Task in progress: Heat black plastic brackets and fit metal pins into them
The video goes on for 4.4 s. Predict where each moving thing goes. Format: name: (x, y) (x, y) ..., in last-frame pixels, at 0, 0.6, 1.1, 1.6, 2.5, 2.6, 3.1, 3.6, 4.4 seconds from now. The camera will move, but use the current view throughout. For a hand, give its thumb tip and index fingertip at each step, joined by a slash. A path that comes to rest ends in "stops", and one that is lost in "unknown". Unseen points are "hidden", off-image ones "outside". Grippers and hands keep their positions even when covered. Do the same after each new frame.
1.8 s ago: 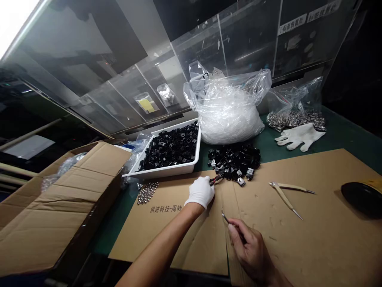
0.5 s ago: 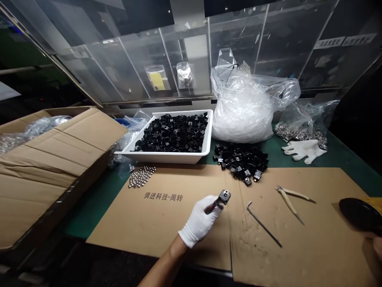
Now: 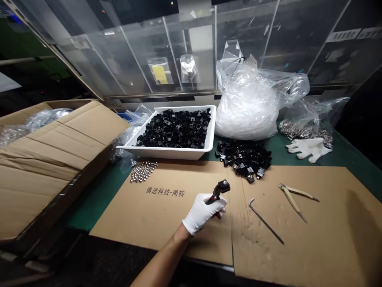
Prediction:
red-handled pliers: (214, 197) (222, 197) (224, 198) (221, 198) stops
yellow heat gun: hidden (330, 230) (323, 232) (318, 231) (321, 230) stops
black plastic bracket: (224, 187) (230, 190) (233, 194) (229, 196) (230, 198) stops
small metal pin: (226, 183) (233, 187) (235, 192) (232, 193) (233, 195) stops
left hand: (226, 201)/(225, 205) (230, 209)/(229, 216) (234, 212)/(230, 223) (231, 213)/(227, 223) (229, 217)/(225, 225) stops

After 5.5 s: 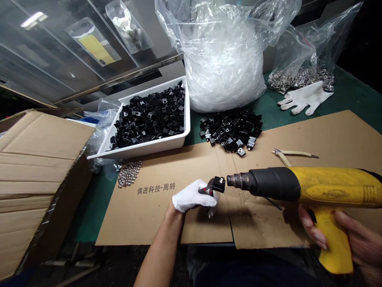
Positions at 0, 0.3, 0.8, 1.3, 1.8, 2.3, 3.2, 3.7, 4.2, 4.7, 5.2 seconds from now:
black plastic bracket: (219, 184) (219, 184) (225, 174) (222, 174) (222, 179) (220, 181) (220, 180) (221, 180) (221, 179) stops
small metal pin: (221, 180) (221, 180) (226, 170) (223, 171) (223, 176) (221, 178) (222, 178) (224, 177) (224, 176) stops
left hand: (218, 205)/(215, 212) (217, 205)/(214, 212) (219, 185)/(216, 195) (216, 183)/(213, 190) (211, 188)/(212, 191) (208, 188)/(208, 192) (208, 189)/(209, 188) stops
right hand: (330, 214)/(308, 213) (331, 214)/(309, 213) (337, 212)/(311, 211) (335, 211)/(311, 209) (331, 211)/(308, 205) (330, 213)/(307, 204) (335, 213)/(308, 205) (333, 213)/(308, 205) (335, 213)/(308, 204) (337, 214)/(310, 212) (337, 213)/(309, 208)

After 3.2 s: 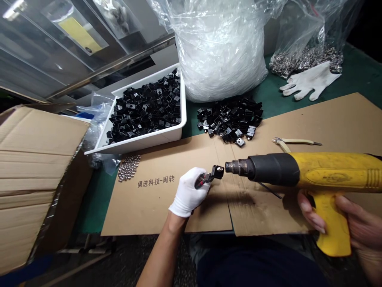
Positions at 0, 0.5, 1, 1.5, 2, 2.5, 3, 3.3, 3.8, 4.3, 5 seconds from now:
red-handled pliers: (205, 178) (206, 178) (206, 177) (208, 177) (209, 176) (211, 174) (218, 175) (219, 174) stops
black plastic bracket: (218, 171) (219, 171) (219, 170) (220, 169) (221, 168) (218, 163) (224, 162) (224, 163) (225, 161) stops
small metal pin: (220, 169) (222, 168) (222, 167) (223, 166) (224, 165) (220, 160) (226, 158) stops
left hand: (206, 180)/(207, 180) (206, 181)/(207, 179) (205, 181)/(207, 180) (206, 181)/(207, 179) (206, 181)/(208, 179) (211, 177)/(207, 178) (218, 177)/(212, 174) (219, 177)/(212, 173) (219, 176)/(211, 172) (218, 175)/(209, 171) (219, 173)/(210, 170)
right hand: (335, 200)/(308, 193) (334, 200)/(308, 193) (335, 200)/(307, 192) (337, 201)/(309, 200) (337, 200)/(309, 196) (340, 200)/(311, 201) (340, 198)/(311, 199) (342, 199)/(312, 200) (345, 200)/(312, 198) (345, 199)/(312, 195) (346, 198)/(310, 192)

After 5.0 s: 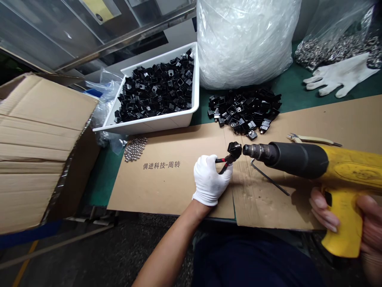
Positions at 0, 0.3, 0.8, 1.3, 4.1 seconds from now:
red-handled pliers: (227, 161) (228, 161) (231, 159) (232, 157) (195, 158)
yellow heat gun: (341, 167) (341, 166) (348, 165) (355, 165) outside
black plastic bracket: (235, 150) (237, 150) (238, 147) (238, 145) (194, 136)
left hand: (227, 163)/(217, 159) (229, 163)/(218, 160) (233, 160)/(221, 158) (236, 158)/(223, 158) (202, 157)/(204, 152)
right hand: (363, 201)/(322, 192) (362, 201)/(322, 191) (363, 196)/(324, 190) (366, 195)/(324, 189) outside

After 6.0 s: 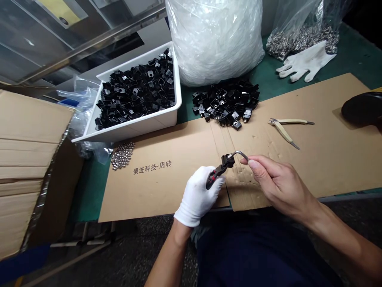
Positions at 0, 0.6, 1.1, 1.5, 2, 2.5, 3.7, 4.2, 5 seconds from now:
red-handled pliers: (216, 173) (213, 174) (211, 173) (208, 169) (206, 167) (210, 171) (214, 170) (216, 173) (221, 170)
L-shaped metal rod: (245, 157) (242, 158) (238, 159) (231, 158) (222, 157) (231, 160) (240, 161) (242, 166) (247, 162)
black plastic bracket: (228, 161) (226, 162) (221, 159) (216, 156) (211, 153) (218, 157) (226, 159) (228, 167) (233, 168)
small metal pin: (230, 157) (227, 158) (224, 155) (218, 152) (213, 148) (220, 153) (229, 154) (231, 163) (237, 164)
left hand: (221, 177)/(218, 176) (220, 178)/(216, 183) (216, 175)/(216, 185) (213, 172)/(213, 183) (211, 170)/(215, 181) (215, 174)/(215, 183) (220, 175)/(216, 181) (220, 179)/(209, 178) (223, 177)/(211, 174)
right hand: (251, 165)/(243, 168) (248, 165)/(237, 170) (243, 163)/(236, 175) (236, 164)/(228, 173) (225, 165)/(218, 174) (235, 165)/(228, 177) (245, 165)/(243, 182) (245, 169)/(248, 183) (249, 162)/(257, 176)

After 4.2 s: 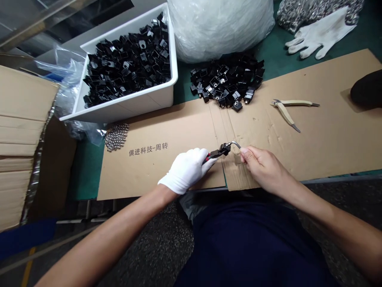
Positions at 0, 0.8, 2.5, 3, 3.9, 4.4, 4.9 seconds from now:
red-handled pliers: (212, 155) (217, 153) (221, 162) (159, 154) (194, 140) (221, 145) (228, 139)
L-shaped metal rod: (239, 147) (244, 144) (249, 141) (248, 142) (247, 144) (254, 137) (255, 144)
black plastic bracket: (225, 149) (230, 150) (231, 152) (165, 140) hidden hidden hidden
small metal pin: (228, 145) (234, 146) (237, 142) (237, 142) (237, 141) (238, 141) (240, 140)
left hand: (216, 160)/(205, 160) (219, 159)/(207, 157) (222, 165)/(210, 168) (163, 155)/(162, 161) (186, 149)/(188, 142) (214, 153)/(212, 147) (224, 146)/(215, 143)
right hand: (242, 150)/(244, 164) (246, 144)/(254, 158) (251, 144)/(257, 158) unknown

